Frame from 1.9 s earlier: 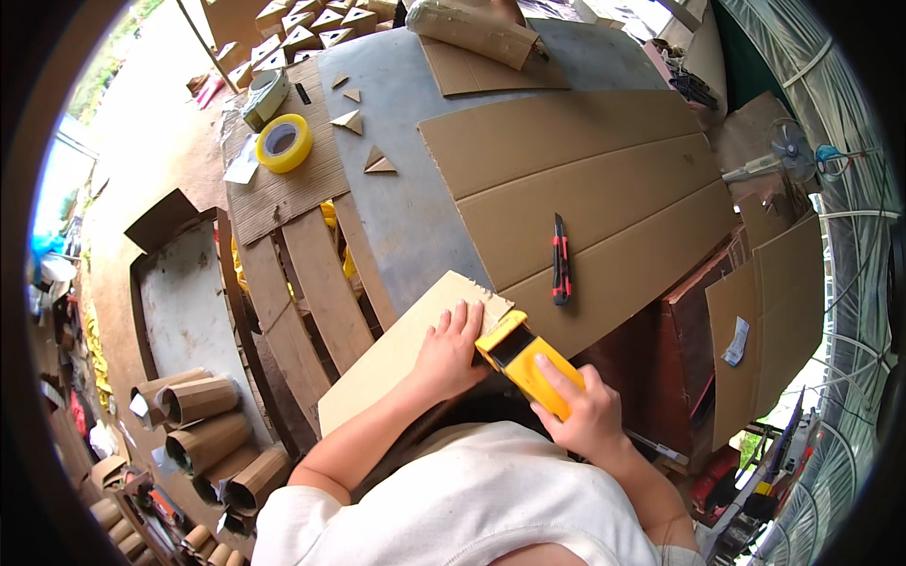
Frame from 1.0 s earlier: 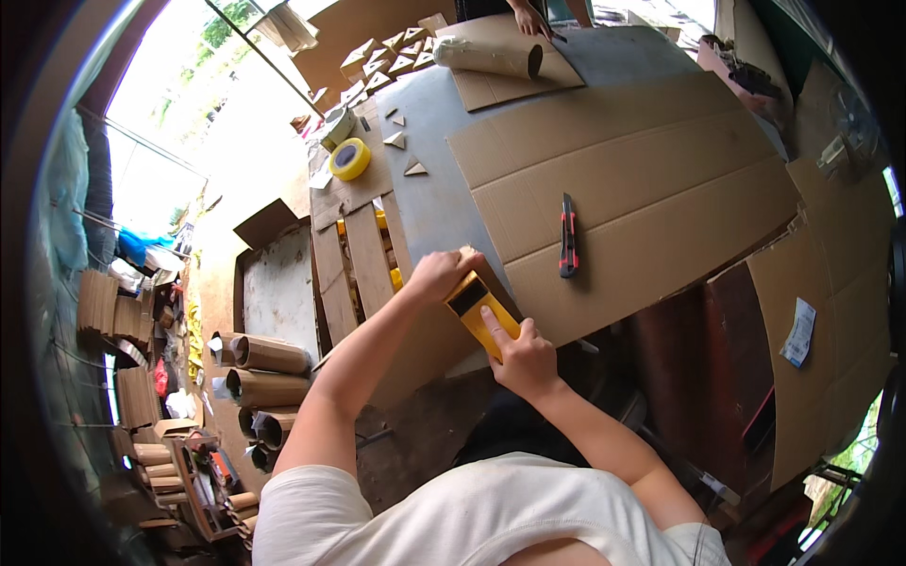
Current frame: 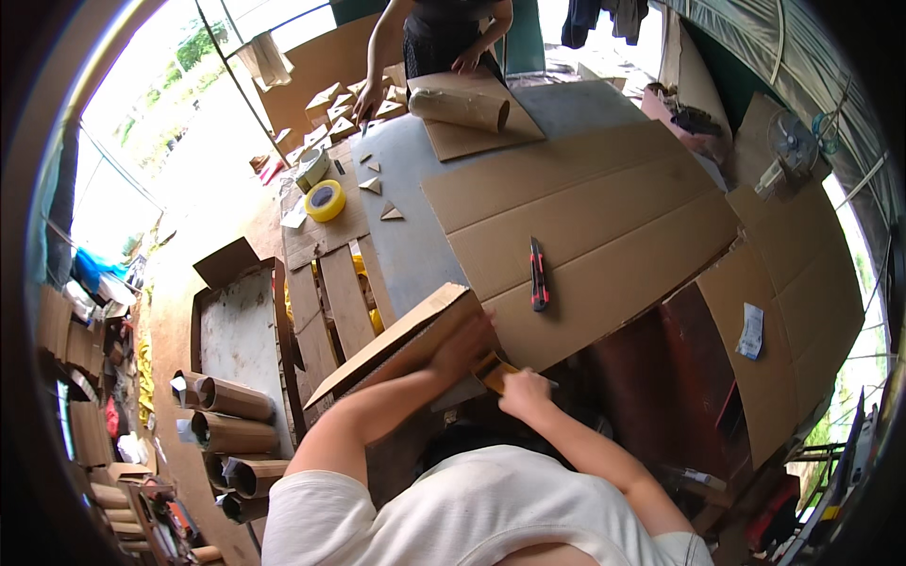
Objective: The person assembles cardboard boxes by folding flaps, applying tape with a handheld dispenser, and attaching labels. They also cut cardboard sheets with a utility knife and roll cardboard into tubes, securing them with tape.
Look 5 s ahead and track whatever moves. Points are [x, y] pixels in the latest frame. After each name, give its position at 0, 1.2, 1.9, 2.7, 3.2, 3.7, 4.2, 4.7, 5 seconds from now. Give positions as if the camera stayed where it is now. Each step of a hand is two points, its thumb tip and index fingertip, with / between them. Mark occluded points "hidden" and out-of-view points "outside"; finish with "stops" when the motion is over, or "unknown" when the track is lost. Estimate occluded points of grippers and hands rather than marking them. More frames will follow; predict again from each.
yellow tape dispenser: [498, 374] [448, 403] [418, 395] [415, 390] [425, 396] [440, 408] [429, 391] [482, 439] [449, 474]
triangular folded cardboard box: [403, 347] [402, 358] [402, 358] [400, 356] [407, 370] [412, 363] [413, 355] [408, 350] [401, 359]
left hand: [477, 355]/[491, 324] [401, 324]/[409, 333] [381, 310]/[381, 312] [382, 386]/[396, 330] [391, 365]/[403, 332] [413, 359]/[395, 330] [420, 362]/[401, 315] [421, 423]/[424, 400] [393, 420]/[426, 429]
right hand: [507, 399]/[508, 384] [460, 448]/[451, 406] [433, 439]/[414, 393] [431, 430]/[412, 384] [441, 432]/[424, 392] [450, 439]/[443, 406] [427, 415]/[433, 409] [484, 462]/[485, 430] [459, 503]/[455, 477]

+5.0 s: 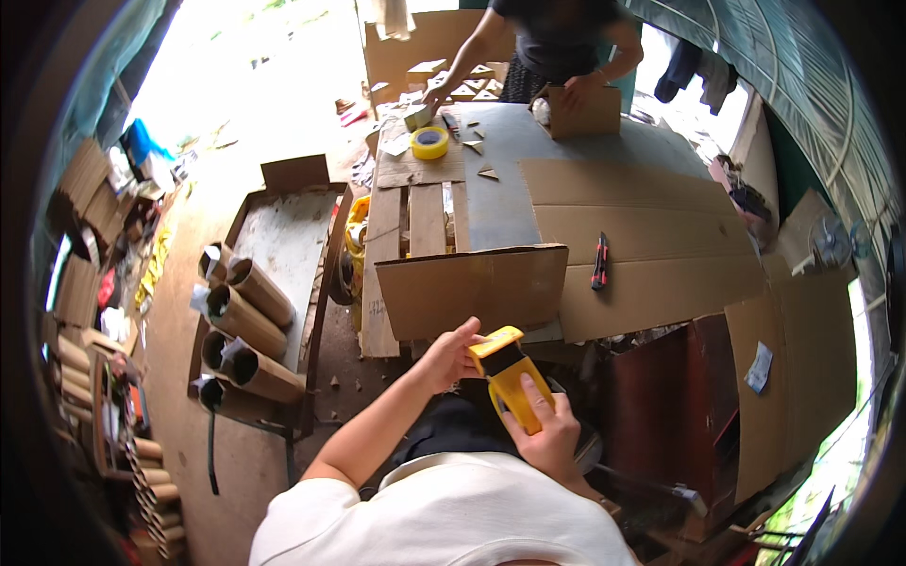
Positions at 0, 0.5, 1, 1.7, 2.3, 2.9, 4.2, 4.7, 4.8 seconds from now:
yellow tape dispenser: [514, 379] [464, 331] [426, 324] [427, 317] [436, 329] [434, 346] [585, 248] [578, 267] [575, 271]
triangular folded cardboard box: [471, 290] [471, 290] [471, 290] [483, 295] [482, 294] [474, 299] [495, 256] [460, 288] [453, 301]
left hand: [471, 320]/[494, 342] [452, 286]/[457, 294] [424, 231]/[424, 232] [435, 272]/[427, 257] [451, 281]/[426, 277] [442, 287]/[422, 265] [556, 222]/[555, 233] [512, 254]/[501, 258] [503, 266]/[489, 262]
right hand: [508, 417]/[525, 378] [461, 374]/[477, 331] [418, 367]/[431, 320] [421, 355]/[429, 313] [430, 361]/[440, 328] [426, 370]/[441, 353] [601, 278]/[600, 230] [595, 263]/[567, 252] [592, 272]/[565, 256]

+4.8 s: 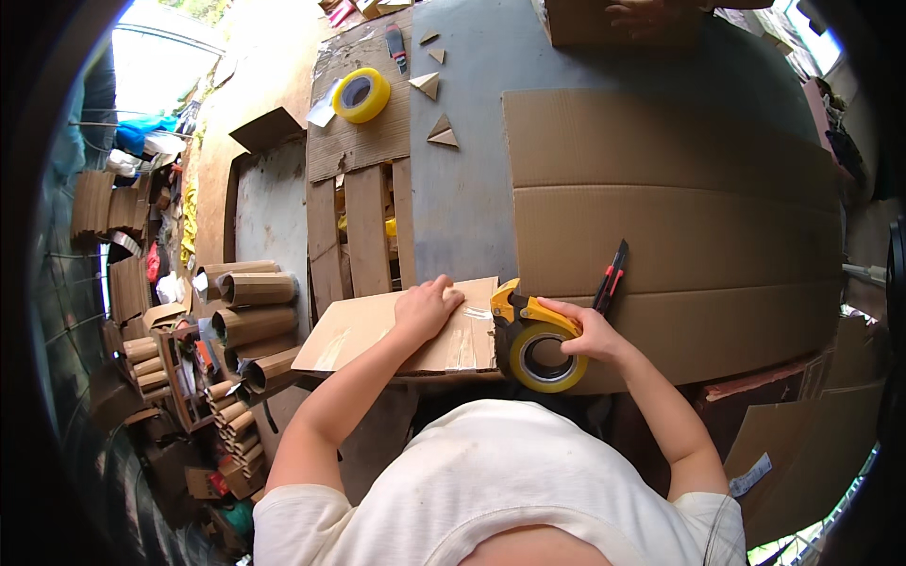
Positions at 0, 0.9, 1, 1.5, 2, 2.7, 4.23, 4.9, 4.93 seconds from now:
yellow tape dispenser: [541, 340] [523, 432] [508, 448] [456, 431] [463, 438] [578, 349] [548, 354] [472, 470] [468, 469]
triangular folded cardboard box: [401, 337] [416, 357] [424, 360] [419, 353] [417, 341] [407, 291] [404, 326] [436, 344] [437, 345]
left hand: [457, 296]/[444, 283] [480, 353]/[500, 326] [487, 351]/[506, 326] [502, 342]/[517, 315] [493, 350]/[501, 294] [468, 317]/[475, 256] [482, 368]/[507, 299] [492, 358]/[517, 326] [493, 359]/[518, 326]
right hand: [564, 349]/[540, 301] [534, 449]/[552, 409] [517, 466]/[540, 430] [470, 442]/[483, 409] [480, 436]/[483, 424] [598, 358]/[611, 306] [562, 360]/[554, 323] [480, 484]/[503, 453] [477, 481]/[500, 449]

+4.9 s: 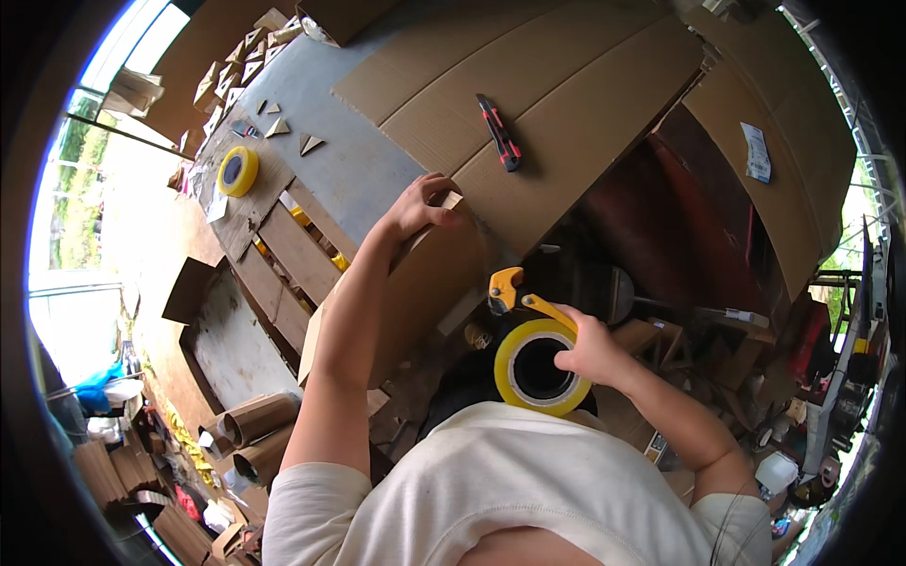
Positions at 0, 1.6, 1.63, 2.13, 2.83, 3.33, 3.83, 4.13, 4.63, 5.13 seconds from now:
yellow tape dispenser: [537, 351] [447, 141] [444, 141] [418, 132] [465, 164] [474, 188] [501, 200] [526, 237] [490, 340] [433, 341]
triangular folded cardboard box: [418, 290] [384, 283] [384, 283] [384, 283] [384, 281] [390, 299] [404, 279] [410, 280] [416, 289] [403, 275]
left hand: [453, 222]/[455, 196] [357, 138]/[386, 167] [361, 137]/[389, 165] [342, 153]/[356, 155] [366, 221]/[361, 235] [416, 225]/[380, 224] [431, 220]/[427, 179] [428, 210]/[438, 184] [429, 201]/[435, 186] [423, 204]/[435, 178]
right hand: [556, 353]/[544, 304] [474, 137]/[433, 108] [469, 136]/[428, 108] [444, 129]/[402, 103] [483, 153]/[438, 141] [485, 174]/[441, 166] [517, 191]/[491, 182] [546, 233]/[522, 208] [506, 337]/[493, 300] [451, 316]/[450, 310]

